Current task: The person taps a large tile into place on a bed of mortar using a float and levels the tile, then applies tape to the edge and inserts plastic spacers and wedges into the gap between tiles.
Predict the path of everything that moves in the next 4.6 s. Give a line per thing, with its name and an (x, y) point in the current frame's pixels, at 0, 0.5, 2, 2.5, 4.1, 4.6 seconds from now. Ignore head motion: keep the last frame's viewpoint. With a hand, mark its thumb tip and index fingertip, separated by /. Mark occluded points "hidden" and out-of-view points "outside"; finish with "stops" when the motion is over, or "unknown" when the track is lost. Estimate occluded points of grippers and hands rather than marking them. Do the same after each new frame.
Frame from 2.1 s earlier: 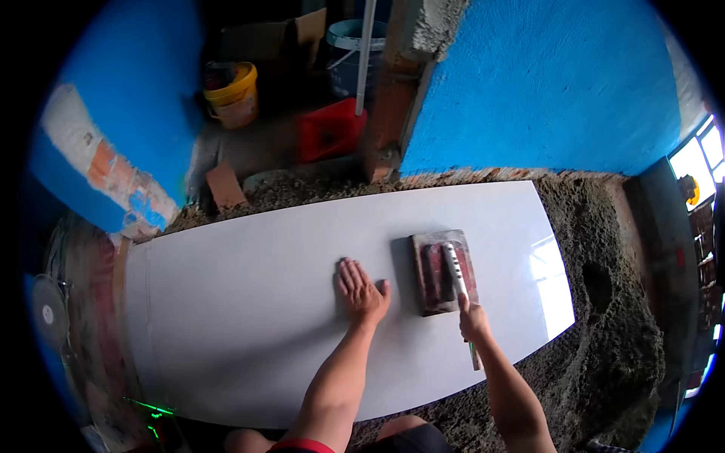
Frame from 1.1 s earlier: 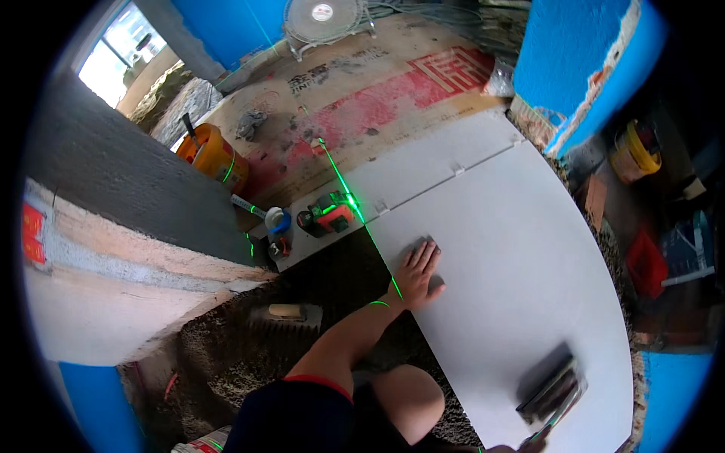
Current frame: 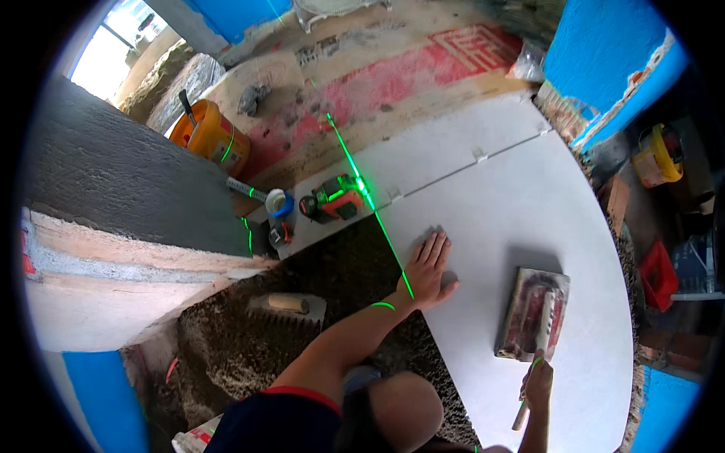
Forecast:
rubber tapping float with white handle: (535, 316) (562, 293) (575, 261) (531, 310) (595, 326) (622, 321)
left hand: (454, 281)/(444, 240) (483, 226)/(461, 188) (479, 210)/(459, 178) (447, 252)/(429, 217) (436, 251)/(420, 222) (434, 251)/(418, 221)
right hand: (541, 360)/(532, 375) (584, 335)/(567, 356) (573, 302)/(560, 322) (534, 351)/(520, 370) (559, 396)/(565, 399) (585, 408)/(560, 414)

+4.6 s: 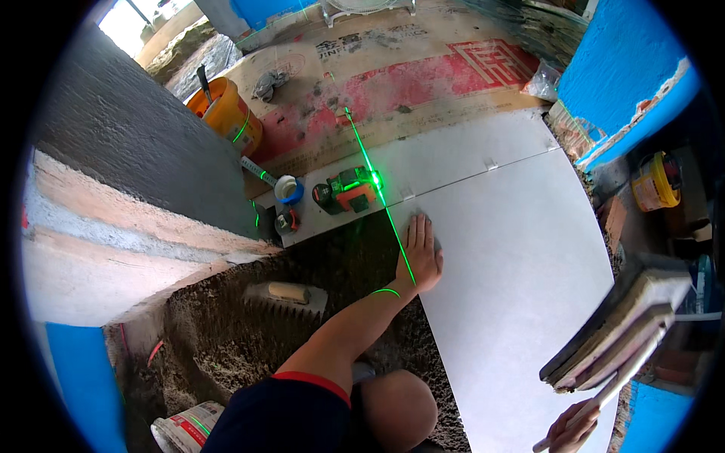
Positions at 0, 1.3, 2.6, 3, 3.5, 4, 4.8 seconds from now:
rubber tapping float with white handle: (617, 328) outside outside outside outside outside outside
left hand: (438, 253)/(426, 222) (458, 226)/(442, 192) (540, 368)/(549, 344) unknown
right hand: (580, 410)/(555, 417) (530, 436)/(510, 441) outside outside outside outside outside

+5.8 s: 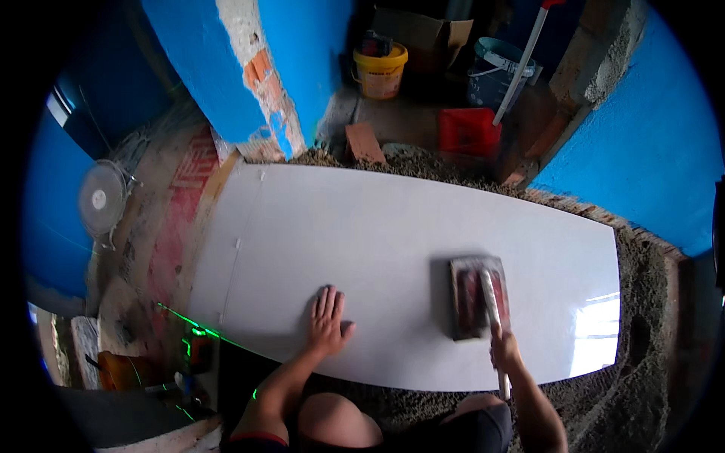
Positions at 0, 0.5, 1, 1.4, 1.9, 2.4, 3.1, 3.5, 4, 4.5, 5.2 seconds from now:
rubber tapping float with white handle: (479, 298) (473, 331) (510, 322) (468, 284) (401, 315) (411, 310) (417, 309) (423, 308) (414, 311) (385, 319) (385, 319)
ruler height gauge with round blue base: (185, 384) (185, 384) (185, 384) (185, 384) (185, 384) (194, 375) (195, 275) (222, 273) (216, 275) (540, 313) (596, 380)
left hand: (351, 326)/(339, 295) (351, 321)/(338, 291) (336, 328)/(316, 309) (318, 336)/(290, 320) (272, 350)/(263, 344) (193, 377)/(198, 381) (208, 289)/(208, 284) (239, 282)/(237, 278) (235, 276)/(235, 276) (495, 295)/(505, 308) (561, 389)/(561, 388)
right hand: (496, 320)/(495, 342) (508, 354)/(504, 367) (532, 358)/(525, 363) (528, 327)/(524, 341) (438, 328)/(446, 341) (466, 344)/(468, 351) (464, 339)/(467, 346) (471, 340)/(476, 346) (466, 339)/(470, 349) (538, 294)/(547, 274) (558, 400)/(570, 376)

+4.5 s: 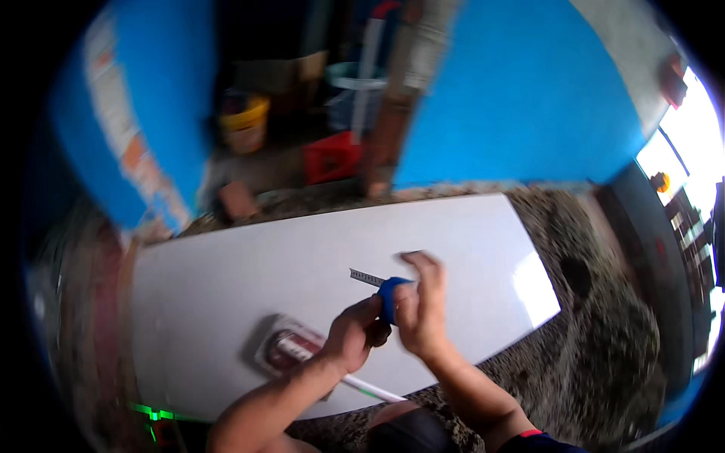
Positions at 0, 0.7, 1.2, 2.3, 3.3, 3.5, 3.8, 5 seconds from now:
rubber tapping float with white handle: (297, 353) (297, 353) (297, 353) (315, 302) (388, 296) (391, 292) (392, 292) (432, 302)
ruler height gauge with round blue base: (391, 297) (535, 331) (544, 293) (545, 284) (542, 289) (506, 234) (489, 209) (490, 207)
left hand: (369, 298)/(385, 307) (506, 356)/(505, 354) (430, 348)/(425, 334) (332, 328)/(304, 304) (410, 307)/(392, 275) (415, 306)/(398, 273) (420, 302)/(402, 271) (354, 310)/(332, 293)
right hand: (402, 281)/(405, 260) (508, 366)/(513, 340) (535, 302)/(550, 296) (437, 368)/(433, 367) (525, 291)/(531, 288) (500, 247)/(501, 242) (481, 219)/(483, 213) (498, 267)/(498, 271)

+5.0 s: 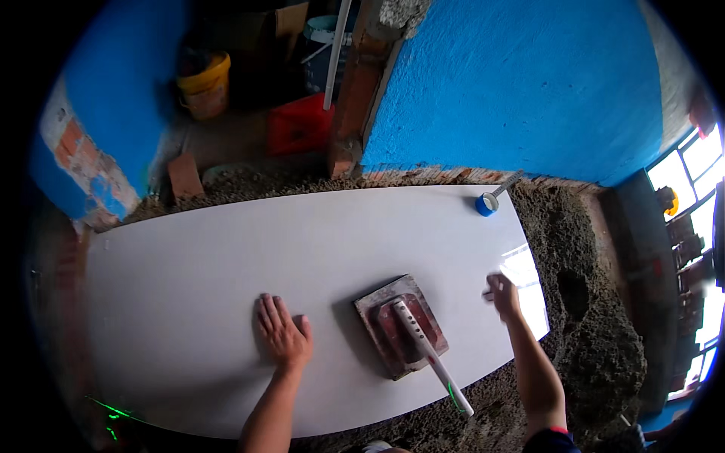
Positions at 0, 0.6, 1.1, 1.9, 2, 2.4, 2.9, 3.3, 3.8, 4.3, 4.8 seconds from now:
rubber tapping float with white handle: (402, 326) (402, 326) (402, 326) (429, 302) (432, 303) (430, 303) (418, 308) (446, 252) (447, 304) (528, 237) (511, 271)
ruler height gauge with round blue base: (488, 203) (481, 213) (219, 259) (135, 243) (119, 246) (118, 259) (88, 289) stops
left hand: (303, 320)/(277, 299) (320, 302)/(293, 282) (322, 323)/(308, 302) (178, 262)/(164, 247) (163, 265)/(148, 255) (159, 265)/(145, 249) (171, 318)/(150, 302) (231, 371)/(204, 345) (296, 359)/(286, 323) (331, 359)/(314, 325) (329, 361)/(313, 327)
right hand: (488, 279)/(487, 283) (478, 213)/(480, 216) (323, 289)/(317, 272) (445, 345)/(460, 338) (446, 345)/(461, 339) (447, 347)/(456, 346) (435, 342)/(437, 353) (490, 302)/(473, 329) (460, 327)/(452, 350) (560, 279)/(539, 305) (534, 282)/(520, 304)

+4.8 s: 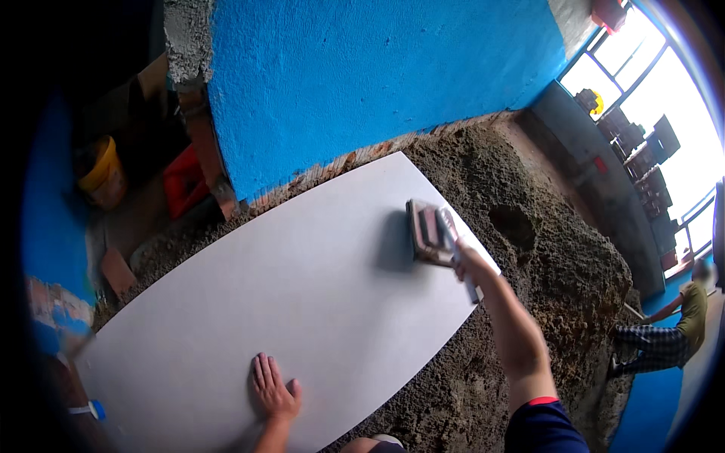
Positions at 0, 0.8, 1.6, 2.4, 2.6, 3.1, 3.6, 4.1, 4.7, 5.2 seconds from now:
rubber tapping float with white handle: (433, 233) (516, 174) (437, 271) (436, 140) (342, 262) (328, 250) (331, 218) (311, 167) (326, 267) (431, 292)
left hand: (295, 383)/(268, 359) (283, 387)/(260, 363) (281, 383)/(259, 360) (292, 383)/(266, 362) (292, 381)/(267, 360) (294, 379)/(269, 359) (295, 378)/(270, 357) (285, 373)/(267, 357) (278, 372)/(263, 357) (273, 373)/(258, 361)
right hand: (457, 237)/(451, 263) (525, 241)/(512, 266) (456, 281)/(449, 304) (466, 243)/(454, 276) (370, 264)/(377, 291) (364, 270)/(370, 297) (369, 287)/(371, 316) (357, 287)/(362, 318) (358, 342)/(366, 360) (430, 384)/(409, 382)

